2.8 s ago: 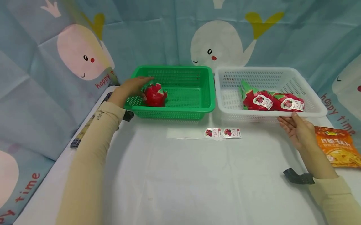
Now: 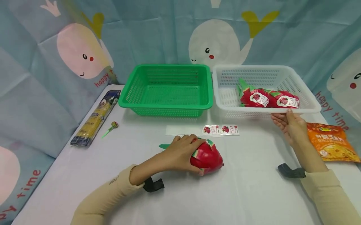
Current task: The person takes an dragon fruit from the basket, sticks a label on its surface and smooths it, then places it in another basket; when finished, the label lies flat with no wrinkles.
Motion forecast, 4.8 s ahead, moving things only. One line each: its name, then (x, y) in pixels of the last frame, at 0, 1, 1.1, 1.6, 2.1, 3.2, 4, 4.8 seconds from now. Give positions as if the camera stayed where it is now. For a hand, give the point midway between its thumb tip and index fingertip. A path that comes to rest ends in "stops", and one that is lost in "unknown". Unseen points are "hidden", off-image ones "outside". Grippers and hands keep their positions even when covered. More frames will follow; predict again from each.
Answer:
dragon fruit sticker label: (212, 130) (212, 130) (212, 130) (212, 133) (211, 128) (211, 127) (217, 122) (213, 126)
left hand: (201, 159) (169, 123) (169, 124) (169, 129) (188, 123) (196, 119) (189, 122) (203, 122)
right hand: (284, 107) (219, 129) (218, 130) (218, 131) (217, 128) (207, 125) (215, 115) (215, 124)

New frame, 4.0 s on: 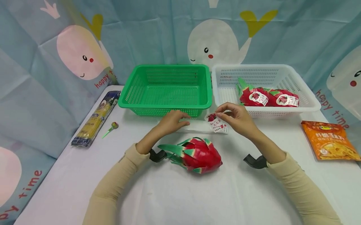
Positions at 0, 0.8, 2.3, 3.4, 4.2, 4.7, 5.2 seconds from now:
dragon fruit sticker label: (215, 122) (210, 125) (213, 155) (211, 156) (209, 158) (205, 156) (207, 163)
left hand: (188, 121) (200, 121) (206, 158) (203, 159) (162, 111) (154, 107) (154, 108)
right hand: (213, 114) (213, 124) (215, 147) (216, 158) (208, 142) (183, 157) (182, 153)

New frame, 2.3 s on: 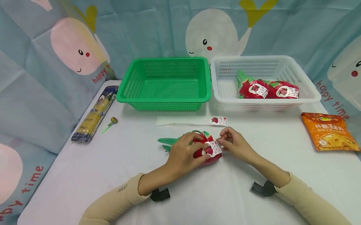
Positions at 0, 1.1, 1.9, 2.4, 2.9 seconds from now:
dragon fruit sticker label: (212, 149) (210, 150) (209, 152) (205, 150) (207, 157)
left hand: (206, 152) (203, 153) (161, 106) (153, 102) (152, 103)
right hand: (215, 141) (216, 151) (207, 136) (183, 152) (181, 148)

